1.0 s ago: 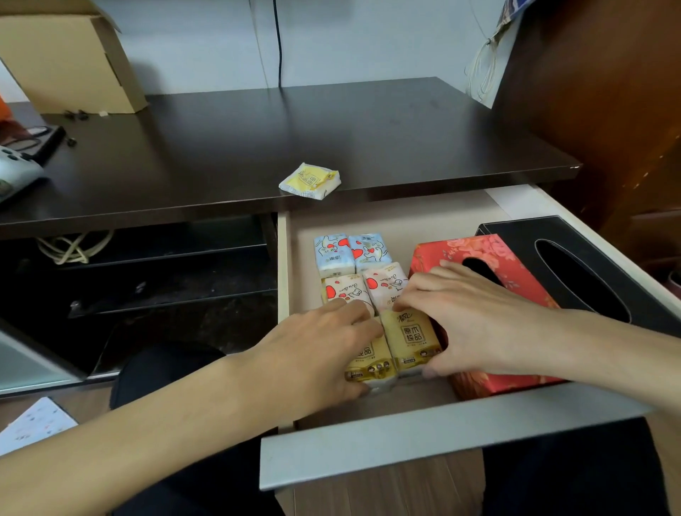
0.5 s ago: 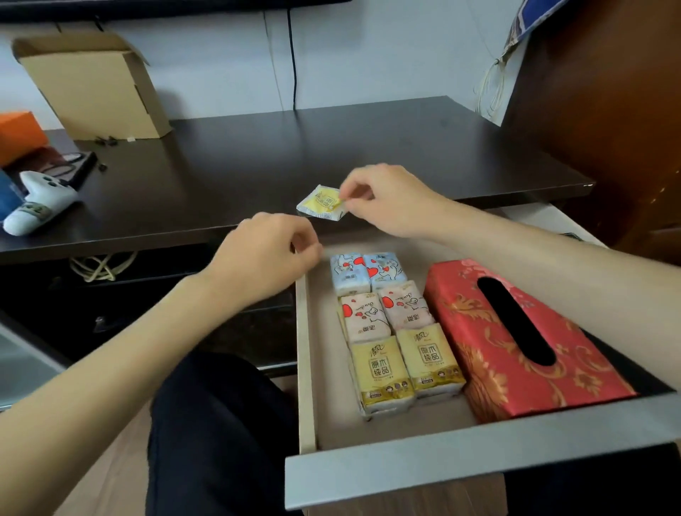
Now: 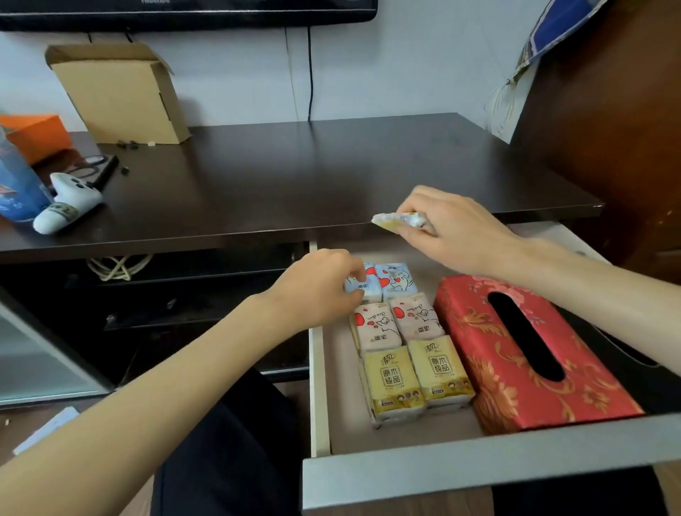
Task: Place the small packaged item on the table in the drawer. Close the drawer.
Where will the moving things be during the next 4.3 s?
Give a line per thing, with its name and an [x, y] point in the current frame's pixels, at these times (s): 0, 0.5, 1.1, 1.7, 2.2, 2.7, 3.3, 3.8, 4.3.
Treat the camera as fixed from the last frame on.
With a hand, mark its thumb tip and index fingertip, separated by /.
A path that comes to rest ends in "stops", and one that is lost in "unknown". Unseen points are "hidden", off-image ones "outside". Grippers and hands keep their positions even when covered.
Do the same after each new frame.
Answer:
small yellow and white tissue packet: [402, 221] [405, 282] [401, 271] [427, 290] [427, 290] [427, 290] [427, 290] hidden hidden
dark drawer with silver handle strip: [500, 460] [500, 460] [500, 460] [500, 460] [577, 463] [562, 442] [508, 344] [474, 289] [448, 243]
left hand: [364, 290]/[362, 273] [371, 297]/[366, 271] [372, 298]/[368, 272] [463, 406]/[443, 384] [462, 485]/[476, 407] [457, 458]/[471, 399] [417, 356]/[428, 321] [332, 315]/[313, 278] [328, 263]/[265, 259]
right hand: [402, 226]/[402, 226] [403, 309]/[400, 272] [400, 297]/[395, 255] [528, 397]/[494, 352] [574, 476]/[535, 403] [555, 447]/[523, 381] [499, 343]/[491, 312] [529, 291]/[585, 251] [512, 251]/[576, 241]

